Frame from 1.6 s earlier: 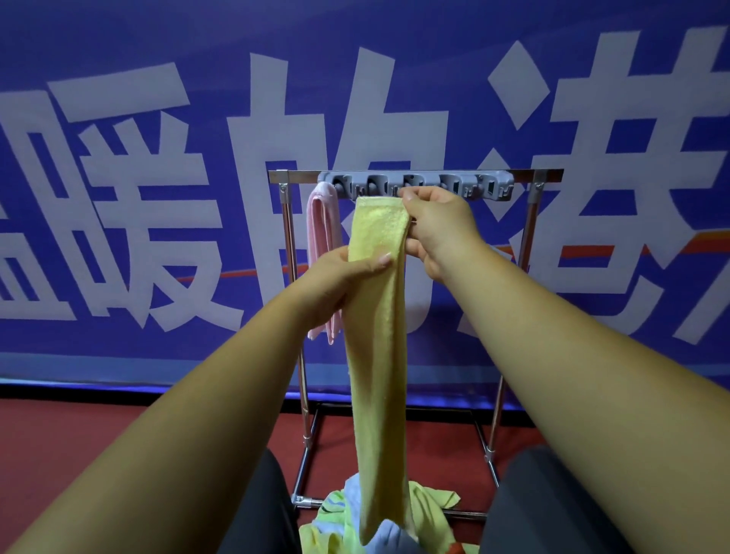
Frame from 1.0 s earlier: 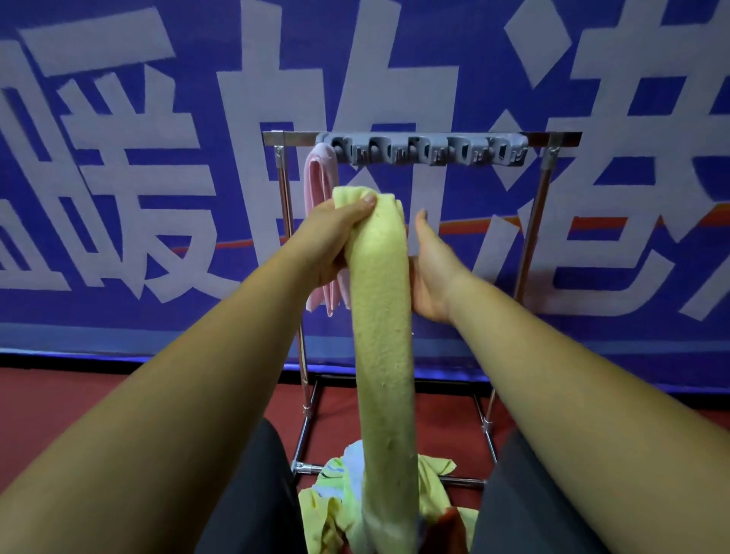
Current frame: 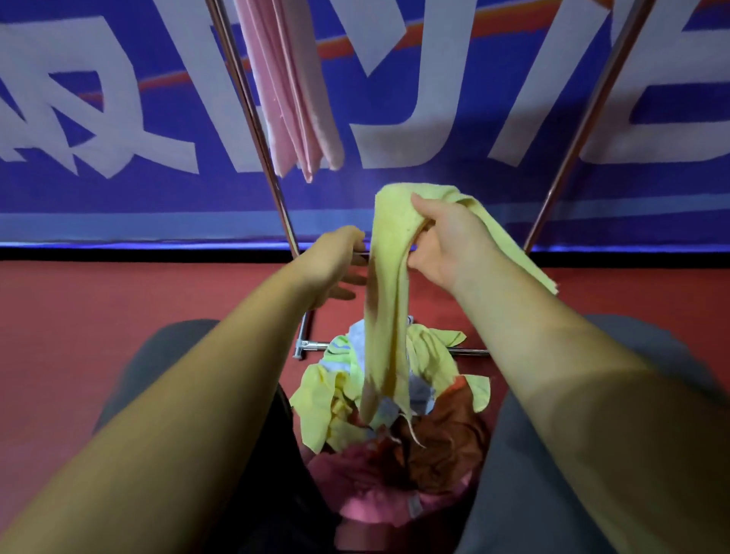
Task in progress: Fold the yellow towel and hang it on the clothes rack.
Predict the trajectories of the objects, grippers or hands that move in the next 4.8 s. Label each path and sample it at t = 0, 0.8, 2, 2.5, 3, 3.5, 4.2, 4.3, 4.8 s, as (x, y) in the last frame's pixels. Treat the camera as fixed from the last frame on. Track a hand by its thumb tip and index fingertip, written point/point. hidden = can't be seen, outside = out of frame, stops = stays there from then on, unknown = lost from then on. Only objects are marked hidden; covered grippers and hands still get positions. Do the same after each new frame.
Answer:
yellow towel: (401, 211) (400, 202) (388, 216) (382, 217) (385, 218) (375, 217) (380, 115) (381, 64) outside
left hand: (365, 241)/(377, 255) (371, 256)/(363, 256) (355, 209)/(361, 200) (348, 218)/(359, 196) (361, 213)/(359, 210) (352, 216)/(354, 224) (337, 103)/(318, 93) (331, 31)/(308, 37) outside
right hand: (410, 204)/(397, 204) (405, 184)/(407, 186) (398, 243)/(397, 241) (398, 239)/(392, 244) (399, 231)/(397, 225) (395, 232)/(378, 224) (416, 89)/(410, 77) (421, 17)/outside outside

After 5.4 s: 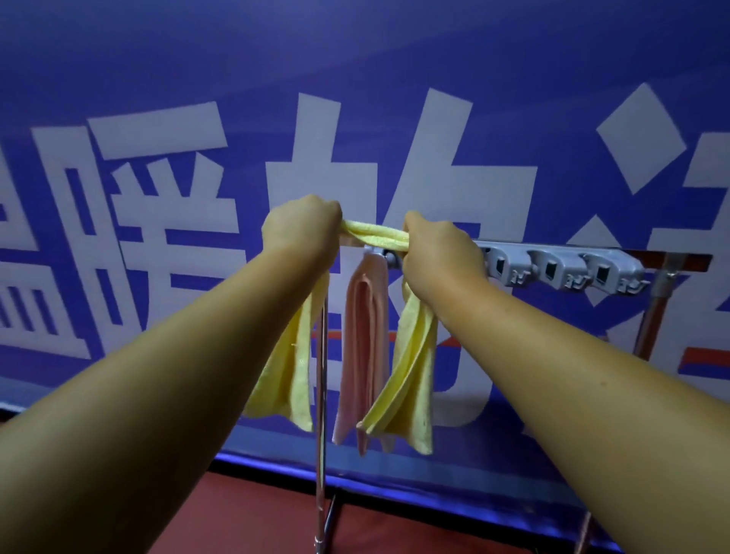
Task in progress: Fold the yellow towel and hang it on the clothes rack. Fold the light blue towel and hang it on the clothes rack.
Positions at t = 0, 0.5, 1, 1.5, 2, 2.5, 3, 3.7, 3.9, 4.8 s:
yellow towel: (374, 235) (367, 268) (372, 267) (341, 389) stops
left hand: (324, 231)/(323, 225) (328, 284)/(332, 285) (345, 372)/(343, 371) (342, 480)/(334, 485) outside outside outside outside outside outside
right hand: (419, 253)/(417, 237) (424, 292)/(397, 259) (392, 373)/(404, 371) (391, 485)/(409, 500) outside outside outside outside outside (457, 544)/outside

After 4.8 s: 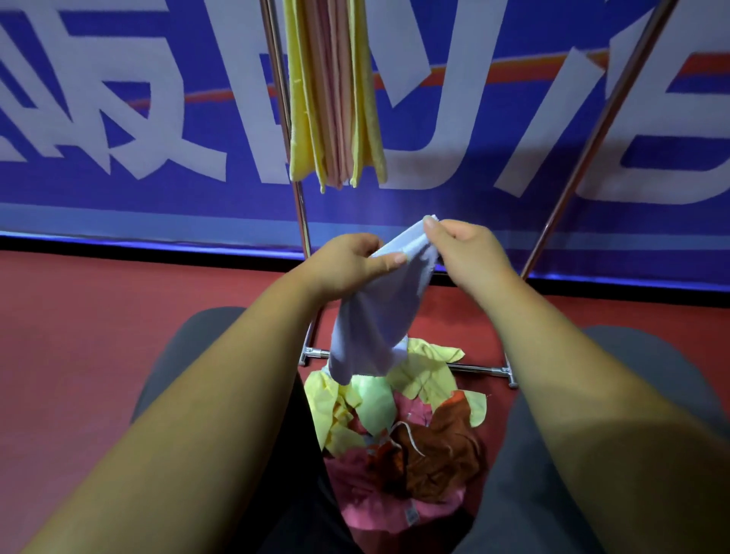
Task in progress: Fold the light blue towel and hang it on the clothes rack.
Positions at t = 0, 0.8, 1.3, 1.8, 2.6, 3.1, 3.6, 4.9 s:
light blue striped towel: (380, 303) (411, 295) (411, 295) (409, 284) (443, 271) (431, 264) (414, 247) (405, 194)
left hand: (403, 255)/(383, 268) (353, 278)/(365, 284) (385, 247)/(384, 260) (390, 253)/(397, 235) (405, 257)/(373, 285) (393, 190)/(369, 187) outside outside
right hand: (428, 219)/(445, 255) (441, 211)/(431, 229) (411, 240)/(400, 252) (414, 235)/(404, 239) (451, 215)/(444, 208) (483, 176)/(477, 163) outside outside

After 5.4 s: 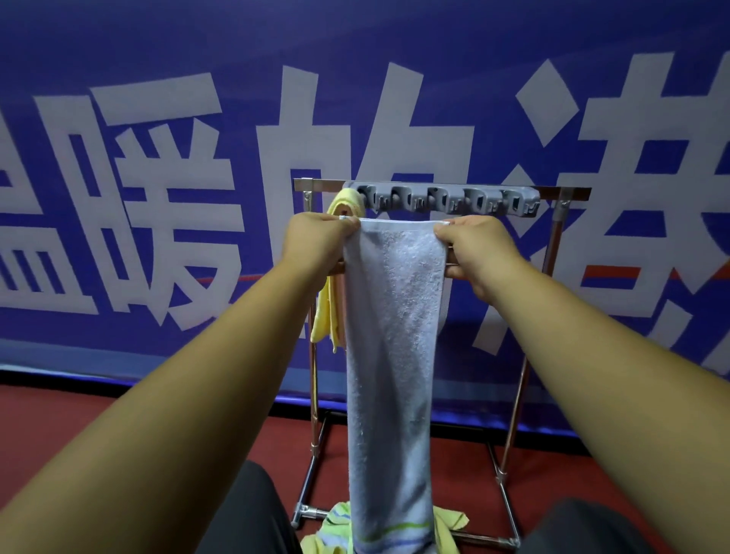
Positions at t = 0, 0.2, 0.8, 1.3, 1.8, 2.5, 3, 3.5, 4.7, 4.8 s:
light blue striped towel: (391, 377) (389, 388) (385, 416) (380, 377) (383, 379) (389, 370) (384, 445) (404, 408) (397, 413) (397, 411)
left hand: (360, 220)/(347, 230) (360, 258)/(351, 266) (383, 293)/(398, 282) (393, 266)/(361, 258) (397, 320)/(395, 323) (364, 290)/(370, 296) (375, 353)/(382, 388) (396, 464)/(387, 450) (374, 415)/(376, 402) (366, 414)/(364, 408)
right hand: (436, 235)/(432, 238) (421, 264)/(419, 272) (403, 271)/(397, 269) (400, 247)/(396, 247) (431, 235)/(421, 237) (390, 360)/(383, 366) (398, 382)/(387, 384) (403, 410)/(408, 400) (428, 433)/(421, 425) (428, 420)/(420, 412)

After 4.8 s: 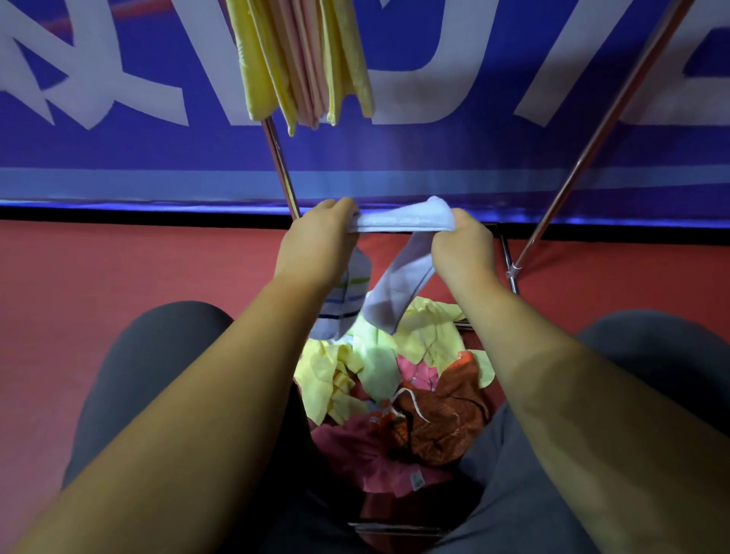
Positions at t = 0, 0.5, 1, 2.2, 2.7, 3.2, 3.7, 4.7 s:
light blue striped towel: (401, 220) (417, 197) (483, 173) hidden hidden outside outside outside
left hand: (354, 229)/(351, 220) (349, 222)/(347, 222) (436, 119)/(419, 103) outside unknown
right hand: (448, 230)/(434, 219) (468, 206)/(452, 153) (485, 66)/(474, 63) outside outside outside outside (424, 166)/(399, 169)

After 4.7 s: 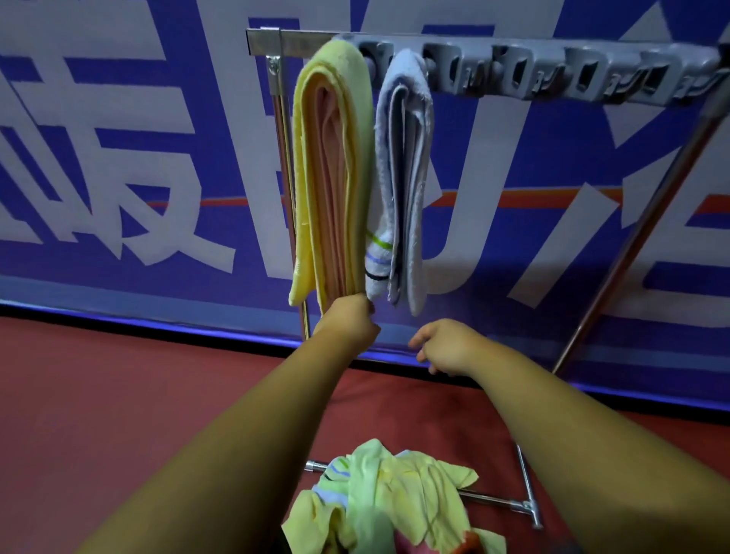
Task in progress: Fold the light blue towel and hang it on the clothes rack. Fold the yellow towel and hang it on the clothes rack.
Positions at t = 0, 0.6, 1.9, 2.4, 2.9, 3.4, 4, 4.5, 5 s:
yellow towel: (422, 497) (422, 497) (425, 478) (420, 492) (408, 464) (416, 543) (413, 498) (382, 553) (393, 538)
left hand: (375, 328)/(373, 318) (379, 497)/(376, 505) (406, 500)/(409, 488) (403, 444)/(396, 450) (405, 432)/(386, 422) (392, 460)/(386, 464) (362, 440)/(363, 442) (385, 427)/(386, 435) (401, 431)/(388, 444)
right hand: (432, 355)/(410, 354) (420, 511)/(415, 521) (414, 505)/(418, 498) (423, 445)/(424, 448) (479, 366)/(486, 409) (435, 494)/(422, 490) (463, 458)/(453, 461) (400, 456)/(396, 458) (423, 423)/(429, 435)

